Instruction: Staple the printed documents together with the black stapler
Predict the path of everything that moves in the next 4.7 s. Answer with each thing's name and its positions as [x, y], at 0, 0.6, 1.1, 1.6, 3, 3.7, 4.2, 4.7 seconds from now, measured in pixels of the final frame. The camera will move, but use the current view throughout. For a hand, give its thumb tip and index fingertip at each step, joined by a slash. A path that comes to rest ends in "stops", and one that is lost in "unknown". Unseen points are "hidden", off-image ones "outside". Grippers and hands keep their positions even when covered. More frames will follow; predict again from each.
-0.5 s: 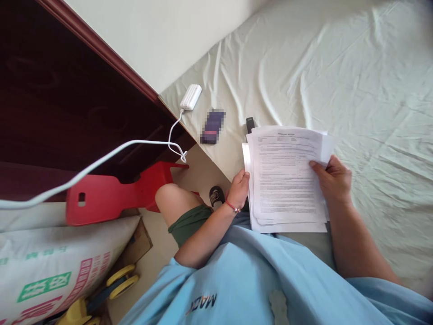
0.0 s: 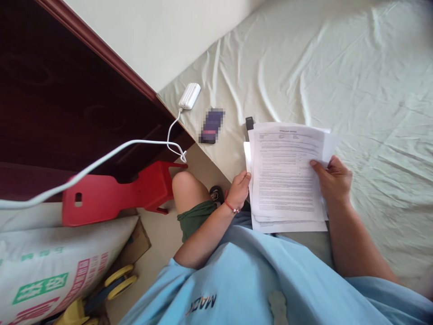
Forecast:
stack of printed documents: [288, 178] [287, 175] [287, 178] [286, 178] [283, 182] [295, 104] [275, 151] [273, 183]
left hand: [255, 171]/[258, 175] [251, 170]/[253, 175] [251, 169]/[252, 175] [253, 170]/[253, 176] [255, 170]/[256, 171] [242, 125]/[242, 110] [252, 145]/[256, 149] [260, 174]/[262, 181]

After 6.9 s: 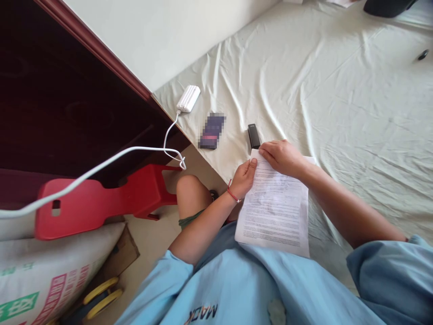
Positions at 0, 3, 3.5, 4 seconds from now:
stack of printed documents: [275, 200] [291, 183] [293, 182] [288, 193]
left hand: [259, 156]/[261, 168] [271, 191]/[273, 191] [270, 193]/[272, 196] [266, 201]/[268, 209]
right hand: [261, 151]/[261, 158] [318, 177]/[315, 182] unknown

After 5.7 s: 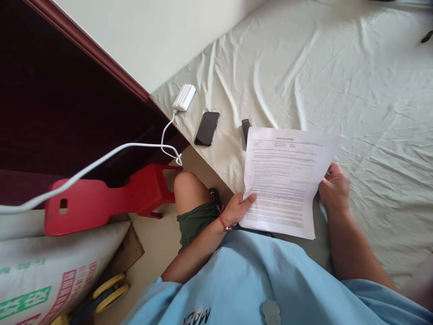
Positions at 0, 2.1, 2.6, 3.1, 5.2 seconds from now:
stack of printed documents: [283, 182] [271, 196] [277, 180] [281, 179] [271, 198]

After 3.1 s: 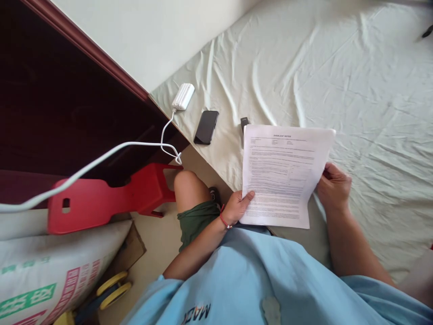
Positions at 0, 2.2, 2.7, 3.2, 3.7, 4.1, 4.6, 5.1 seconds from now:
stack of printed documents: [279, 177] [269, 196] [270, 196] [275, 182] [276, 177] [285, 180] [280, 185] [277, 187]
right hand: [310, 171]/[311, 167] [310, 236]/[304, 237] [309, 236]/[304, 237] [313, 174]/[301, 165] [314, 171]/[314, 152] [308, 170]/[305, 170] [304, 173]/[299, 177] [304, 171]/[322, 145]

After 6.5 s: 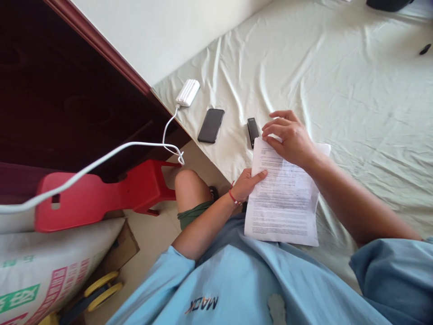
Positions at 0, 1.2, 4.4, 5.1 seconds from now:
stack of printed documents: [284, 190] [284, 192] [270, 181] [270, 173]
left hand: [270, 171]/[273, 173] [270, 170]/[273, 176] [241, 165]/[245, 165] [242, 157]/[245, 156]
right hand: [266, 136]/[257, 138] [262, 139]/[261, 148] unknown

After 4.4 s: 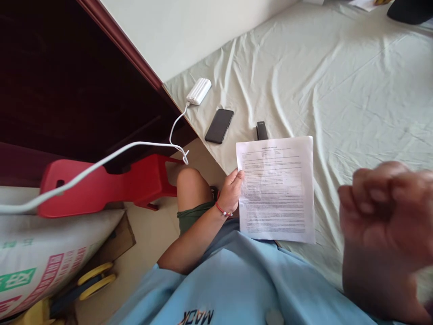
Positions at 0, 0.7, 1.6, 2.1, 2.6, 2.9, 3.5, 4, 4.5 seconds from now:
stack of printed documents: [276, 189] [276, 180] [283, 178] [284, 179] [288, 177] stops
left hand: [248, 170]/[251, 169] [250, 161]/[253, 161] [228, 127]/[214, 113] [232, 131]/[215, 114] [256, 176]/[260, 179] [226, 141]/[221, 134] [227, 128]/[212, 114] [227, 138]/[214, 124] [213, 142]/[207, 134]

